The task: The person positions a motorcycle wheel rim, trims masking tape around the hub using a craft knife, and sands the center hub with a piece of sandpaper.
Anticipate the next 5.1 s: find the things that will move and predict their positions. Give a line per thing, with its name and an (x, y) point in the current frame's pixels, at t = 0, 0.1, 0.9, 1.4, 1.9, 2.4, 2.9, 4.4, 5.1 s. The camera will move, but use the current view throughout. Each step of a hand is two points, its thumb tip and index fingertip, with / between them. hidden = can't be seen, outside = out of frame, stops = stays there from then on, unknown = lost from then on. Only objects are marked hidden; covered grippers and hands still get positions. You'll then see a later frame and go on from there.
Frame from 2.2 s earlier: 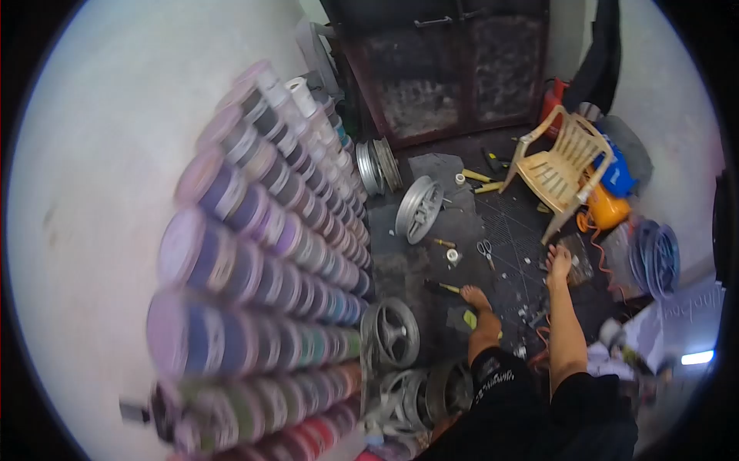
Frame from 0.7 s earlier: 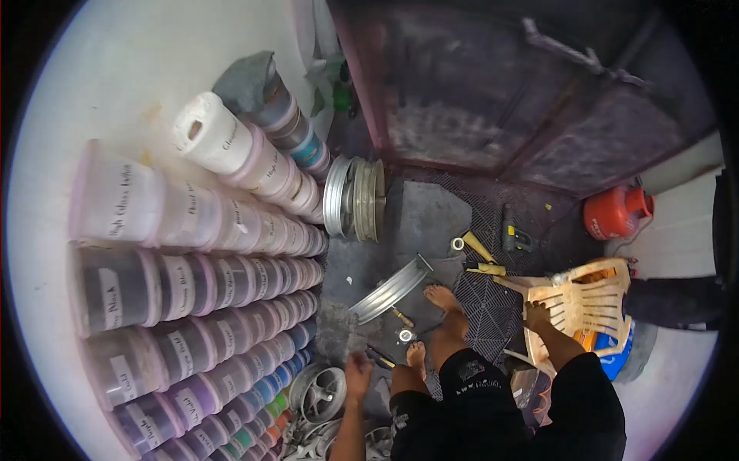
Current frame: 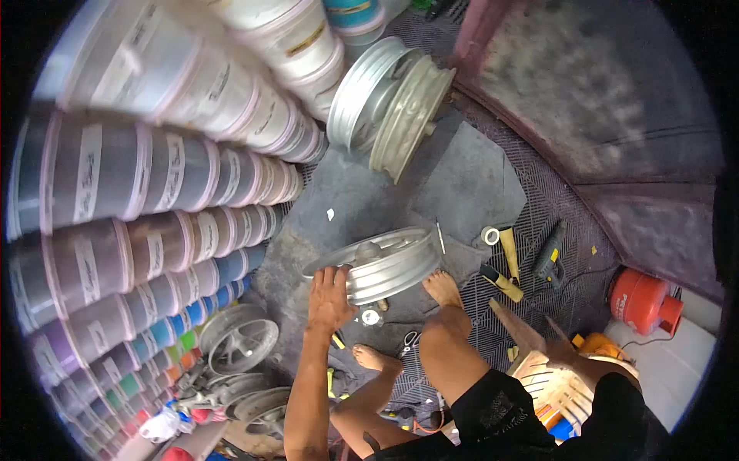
silver motorcycle wheel rim: (375, 265) (369, 268) (300, 385) (390, 422) (403, 403) (399, 407) (400, 395) (398, 389) (399, 389)
beige plastic chair: (558, 386) (559, 385) (548, 335) (542, 351) stops
dark folded piece of sandpaper: hidden hidden (423, 249) (423, 249) (423, 249) (414, 245) (524, 231) stops
gray heat gun with yellow label: (551, 256) (551, 256) (551, 256) (551, 256) (551, 256) (551, 256) (551, 256) (562, 240) (552, 239)
left hand: (353, 304)/(345, 266) (354, 313)/(338, 278) outside outside outside/(370, 460) (369, 454)/(363, 441) (371, 437)/(363, 422) (365, 460)/(359, 446) (360, 457)/(356, 446)
right hand: (549, 349)/(550, 345) (543, 349)/(545, 345) (531, 330)/(535, 328) (514, 377)/(482, 382) (472, 261)/(467, 260) (421, 248)/(422, 246) (521, 241)/(521, 243) (562, 253)/(561, 252) (553, 250)/(552, 250)

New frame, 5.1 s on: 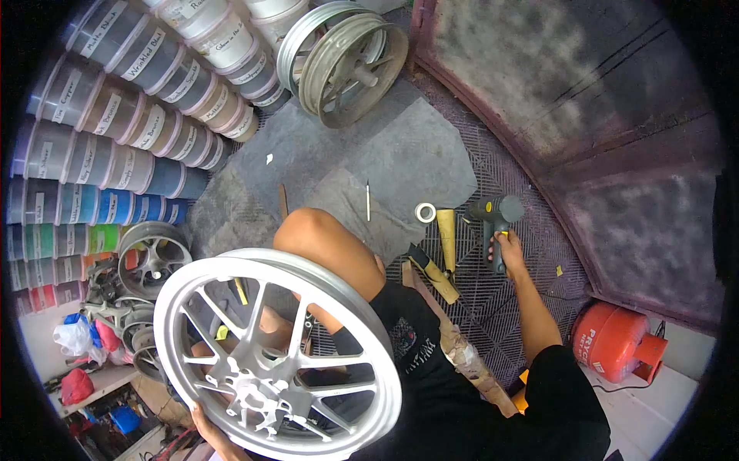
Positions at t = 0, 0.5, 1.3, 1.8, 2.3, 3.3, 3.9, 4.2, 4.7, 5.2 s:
silver motorcycle wheel rim: (277, 357) (280, 358) (281, 358) (281, 358) (283, 358) (269, 363) (257, 390) (281, 377) (283, 346) (274, 355)
dark folded piece of sandpaper: (471, 213) (471, 213) (471, 213) (471, 213) (471, 213) (471, 213) (472, 205) (470, 211) (459, 240) outside
gray heat gun with yellow label: (498, 222) (498, 220) (497, 226) (503, 218) (502, 220) (500, 243) (505, 252) stops
left hand: (193, 404)/(199, 393) (193, 406)/(200, 394) (193, 405)/(199, 394) (192, 405)/(198, 394) (192, 404)/(198, 392) (189, 405)/(198, 390) (183, 416)/(190, 405) (195, 417)/(196, 409) (184, 421)/(162, 412) outside/(247, 435)
right hand: (496, 232)/(496, 233) (495, 227)/(499, 227) (494, 235)/(497, 237) (499, 225)/(502, 226) (499, 228)/(501, 231) (499, 273)/(509, 252) (470, 214)/(476, 197) (471, 214)/(473, 207) (489, 233)/(475, 217) outside

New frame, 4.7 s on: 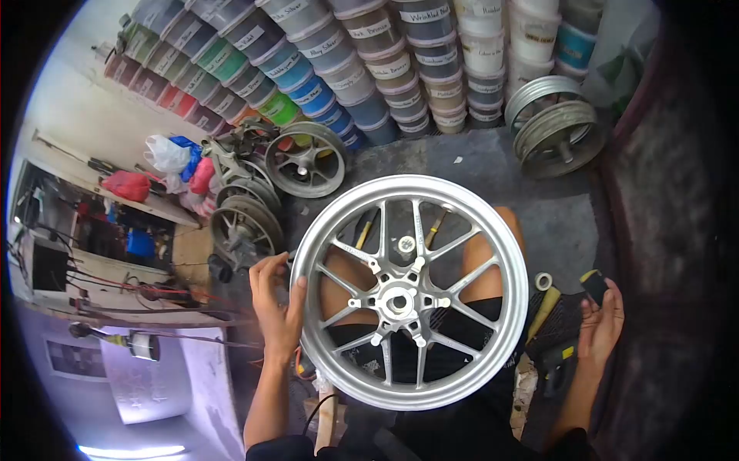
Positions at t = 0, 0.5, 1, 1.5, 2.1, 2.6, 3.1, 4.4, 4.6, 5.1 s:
silver motorcycle wheel rim: (406, 293) (408, 291) (408, 291) (408, 291) (408, 291) (408, 291) (408, 291) (398, 294) (398, 289) (380, 282)
dark folded piece of sandpaper: (595, 286) (357, 370) (371, 371) (378, 369) (334, 345) (301, 309) (250, 327) (358, 168) (329, 174) (321, 305)
white-handled craft knife: (512, 244) (512, 244) (512, 244) (512, 244) (512, 244) (512, 244) (518, 241) (546, 342) (576, 314) (453, 294)
left hand: (303, 278)/(284, 256) (370, 353)/(402, 319) (387, 381)/(396, 349) (391, 397)/(398, 363) (337, 373)/(322, 336) (305, 310)/(303, 300) (250, 323)/(253, 303) (350, 164)/(362, 155) (320, 164)/(339, 165) (360, 318)/(360, 297)
right hand: (610, 293)/(606, 280) (411, 381)/(399, 374) (416, 394)/(408, 394) (406, 396)/(407, 368) (538, 296)/(544, 261) (529, 267)/(529, 268) (510, 247)/(515, 254) (537, 355)/(520, 354) (567, 330)/(574, 301) (458, 362)/(467, 322)

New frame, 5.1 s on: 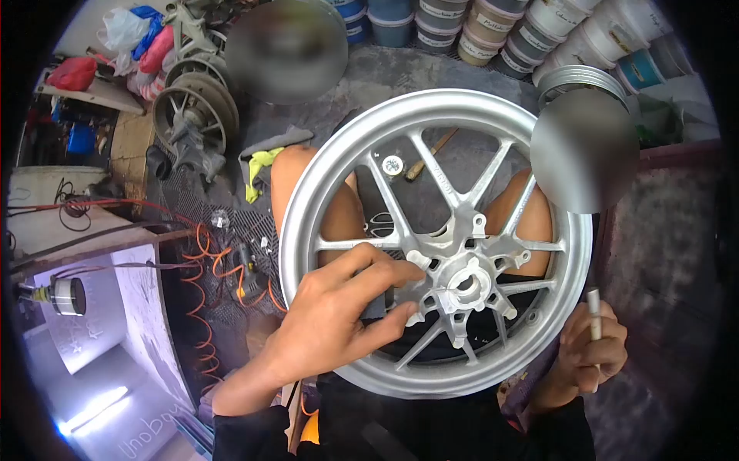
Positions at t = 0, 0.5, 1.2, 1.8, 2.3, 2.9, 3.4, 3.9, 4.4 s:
dark folded piece of sandpaper: (374, 307) (389, 323) (393, 316) stops
white-handled craft knife: (595, 323) (506, 348) (491, 346) (486, 346) (492, 340) (511, 326) (509, 335) stops
left hand: (409, 308)/(418, 276) (417, 310)/(420, 283) (423, 302)/(421, 292) stops
right hand: (572, 401)/(579, 348) (484, 337)/(485, 325) (474, 324)/(467, 314) (466, 322)/(466, 315) (469, 318)/(466, 306) (480, 324)/(479, 311) (477, 327)/(473, 315) (478, 329)/(472, 313) (475, 324)/(473, 319)

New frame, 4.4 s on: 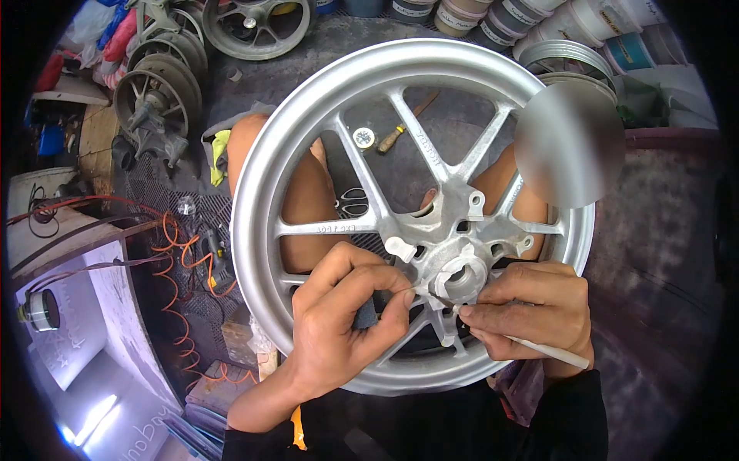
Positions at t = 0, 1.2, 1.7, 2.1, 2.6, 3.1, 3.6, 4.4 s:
silver motorcycle wheel rim: (418, 224) hidden (419, 226) (422, 229) (422, 229) (422, 229) (446, 239) (426, 233)
dark folded piece of sandpaper: (366, 316) hidden (362, 320) (231, 328) (178, 284) (191, 251) (222, 190) (456, 343)
white-handled craft knife: (522, 341) (524, 355) (512, 362) (655, 280) (575, 226) hidden hidden hidden
trimmed strip of masking tape: (423, 292) hidden (420, 298) (303, 298) hidden hidden hidden hidden
right hand: (470, 320)/(469, 316) (469, 326)/(473, 324) (462, 336)/(461, 332) (645, 293)/(644, 260) (559, 217)/(556, 221) (550, 214)/(543, 217) (628, 254)/(598, 199) (502, 392)/(567, 302)

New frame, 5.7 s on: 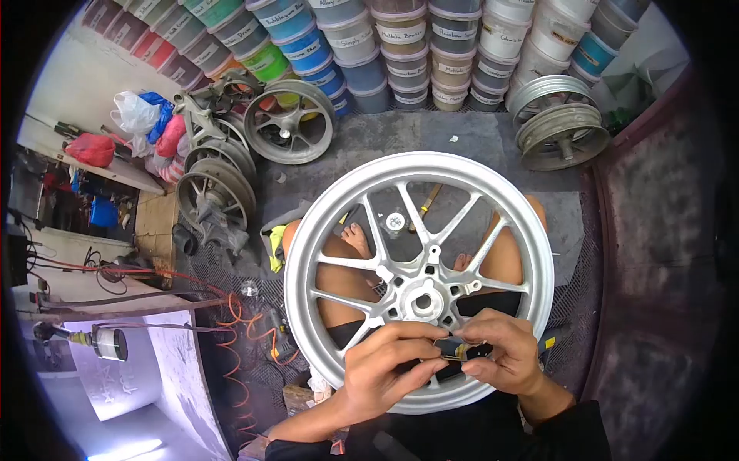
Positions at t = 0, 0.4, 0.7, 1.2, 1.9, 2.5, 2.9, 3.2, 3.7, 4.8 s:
dark folded piece of sandpaper: (462, 349) (456, 360) (442, 358) (448, 364) (564, 266) (563, 223) (444, 271) (437, 269) (440, 276) (426, 273)
left hand: (439, 365)/(436, 346) (435, 365)/(429, 345) (433, 375)/(428, 351) (420, 385)/(430, 372) (311, 258)/(309, 218) (307, 314)/(289, 294) (306, 314)/(289, 295) (307, 315)/(291, 300) (305, 314)/(292, 307) (306, 316)/(294, 308)
right hand: (453, 377)/(462, 335) (440, 382)/(446, 346) (444, 366)/(442, 349) (441, 371)/(440, 359) (561, 265)/(563, 262) (564, 220)/(561, 220) (434, 274)/(445, 274) (433, 271)/(442, 272) (430, 282)/(438, 275) (424, 281)/(431, 273)

